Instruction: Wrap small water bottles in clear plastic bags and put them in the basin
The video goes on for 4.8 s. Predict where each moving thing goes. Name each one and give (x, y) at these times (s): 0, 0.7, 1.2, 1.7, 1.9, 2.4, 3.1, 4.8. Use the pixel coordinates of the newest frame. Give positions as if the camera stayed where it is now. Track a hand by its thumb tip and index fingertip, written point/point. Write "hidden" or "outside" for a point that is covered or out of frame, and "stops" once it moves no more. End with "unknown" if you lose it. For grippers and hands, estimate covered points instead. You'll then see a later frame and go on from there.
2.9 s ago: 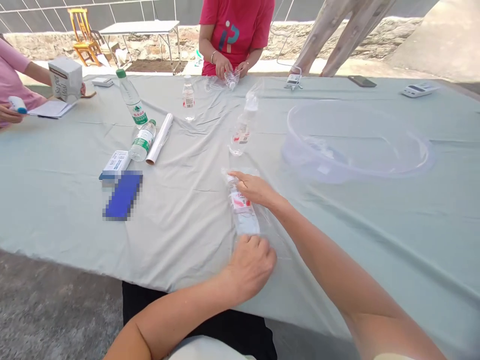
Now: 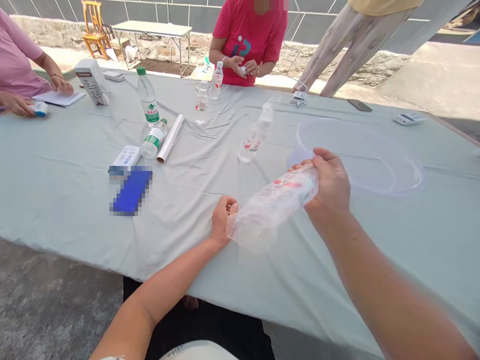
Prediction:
small red-label water bottle: (283, 197) (268, 135) (306, 166) (292, 186) (304, 191) (301, 197) (292, 203) (267, 128)
clear plastic wrap sheet: (270, 208) (264, 139) (299, 170) (286, 192) (296, 196) (288, 204) (287, 205) (269, 126)
left hand: (238, 201)/(238, 207) (238, 213)/(243, 211) (260, 220)/(243, 210) (272, 234)/(258, 235) (249, 218)/(246, 226) (235, 205)/(234, 199) (270, 230)/(270, 200) (245, 198)/(250, 203)
right hand: (307, 158)/(314, 154) (289, 103)/(282, 96) (321, 124)/(310, 115) (314, 147)/(295, 135) (323, 151)/(304, 142) (327, 171)/(316, 160) (317, 170)/(318, 165) (328, 105)/(323, 113)

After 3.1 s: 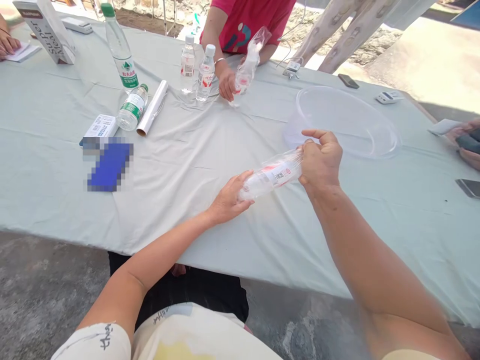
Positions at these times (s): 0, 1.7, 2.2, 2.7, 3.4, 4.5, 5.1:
small red-label water bottle: (275, 175) (256, 98) stops
clear plastic wrap sheet: (270, 177) (257, 94) stops
clear plastic wrap sheet: hidden hidden hidden hidden (225, 174) (236, 181) (238, 179)
left hand: (252, 199)/(254, 170) (229, 170)/(235, 175) (232, 172)/(236, 176) (232, 174)/(235, 177) (222, 163)/(223, 167) (210, 156)/(223, 164) (205, 164)/(203, 165)
right hand: (301, 139)/(302, 134) (319, 68)/(313, 80) (330, 113)/(325, 122) unknown

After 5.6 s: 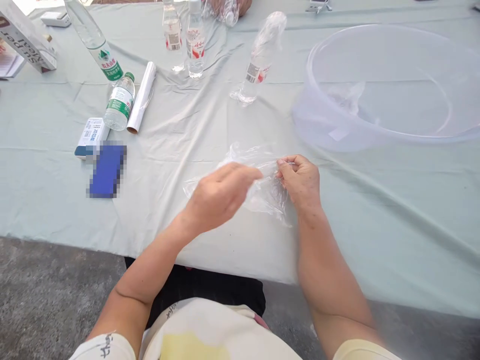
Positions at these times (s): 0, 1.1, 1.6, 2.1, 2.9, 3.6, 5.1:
small red-label water bottle: (195, 42) (195, 42) (195, 40) (199, 88) (206, 184) (200, 187) (200, 188)
clear plastic wrap sheet: (251, 185) (212, 186) (212, 186) (212, 186) (212, 186) (241, 192) (242, 200)
left hand: (227, 176)/(241, 176) (209, 220)/(209, 167) (212, 221)/(212, 167) (211, 216)/(208, 162) (177, 168)/(182, 161) (186, 155)/(187, 153) (198, 147)/(195, 150)
right hand: (278, 163)/(278, 165) (240, 123)/(242, 117) (185, 58)/(202, 39) unknown

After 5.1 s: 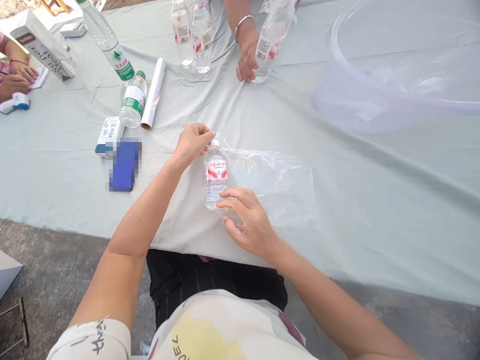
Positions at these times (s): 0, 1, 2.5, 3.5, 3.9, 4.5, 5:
small red-label water bottle: (216, 176) (218, 176) (254, 176) (281, 190) (312, 200) (349, 233) (305, 176)
clear plastic wrap sheet: (263, 185) (259, 186) (279, 193) (295, 195) (314, 200) (349, 232) (302, 177)
left hand: (212, 136)/(209, 140) (221, 208)/(205, 225) (270, 215)/(274, 230) (339, 268)/(335, 266) (291, 227)/(288, 211) (298, 259)/(351, 251) (268, 205)/(269, 172)
right hand: (233, 208)/(222, 205) (202, 141)/(212, 140) (261, 153)/(254, 161) (295, 152)/(293, 157) (349, 181)/(340, 181) (372, 185)/(357, 187) (396, 100)/(419, 95)

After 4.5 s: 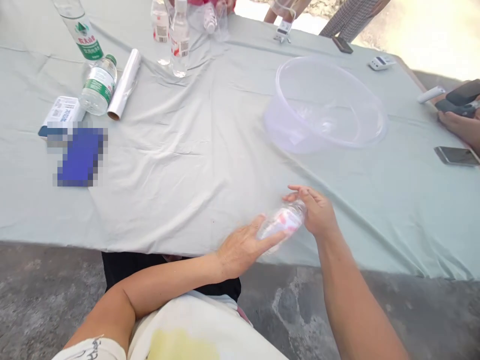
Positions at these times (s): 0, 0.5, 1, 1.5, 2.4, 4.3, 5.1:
small red-label water bottle: (282, 222) (258, 177) (217, 155) (225, 80) (234, 69) stops
clear plastic wrap sheet: (282, 222) (255, 177) (216, 155) (226, 80) (237, 63) stops
left hand: (249, 246)/(283, 235) (230, 200)/(233, 172) (214, 203)/(223, 185) (210, 170)/(214, 170) (209, 168)/(214, 167) (153, 140)/(156, 146) (173, 145)/(175, 134)
right hand: (296, 186)/(288, 188) (310, 128)/(321, 127) (224, 72)/(233, 77) (236, 35)/(235, 30) (335, 66)/(323, 76) (235, 157)/(240, 161) (202, 186)/(195, 167)

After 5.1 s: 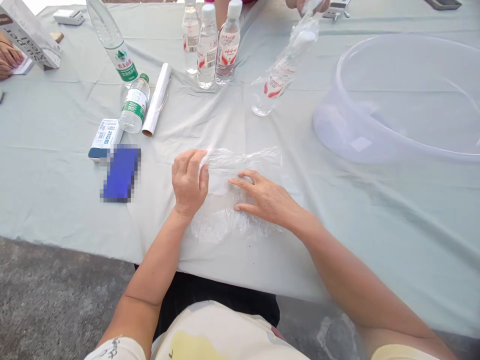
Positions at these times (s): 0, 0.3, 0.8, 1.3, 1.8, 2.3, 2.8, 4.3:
small red-label water bottle: (228, 45) (228, 45) (233, 79) (239, 126) (225, 196) (221, 204) (228, 204) (224, 208)
clear plastic wrap sheet: (236, 195) (242, 201) (242, 201) (242, 201) (242, 201) (242, 201) (242, 201) (260, 210)
left hand: (206, 165)/(208, 153) (221, 193)/(221, 170) (233, 205)/(224, 166) (231, 203)/(223, 158) (213, 186)/(214, 156) (197, 175)/(210, 150) (199, 162)/(200, 138) (217, 240)/(207, 246)
right hand: (236, 205)/(228, 184) (235, 179)/(232, 170) unknown

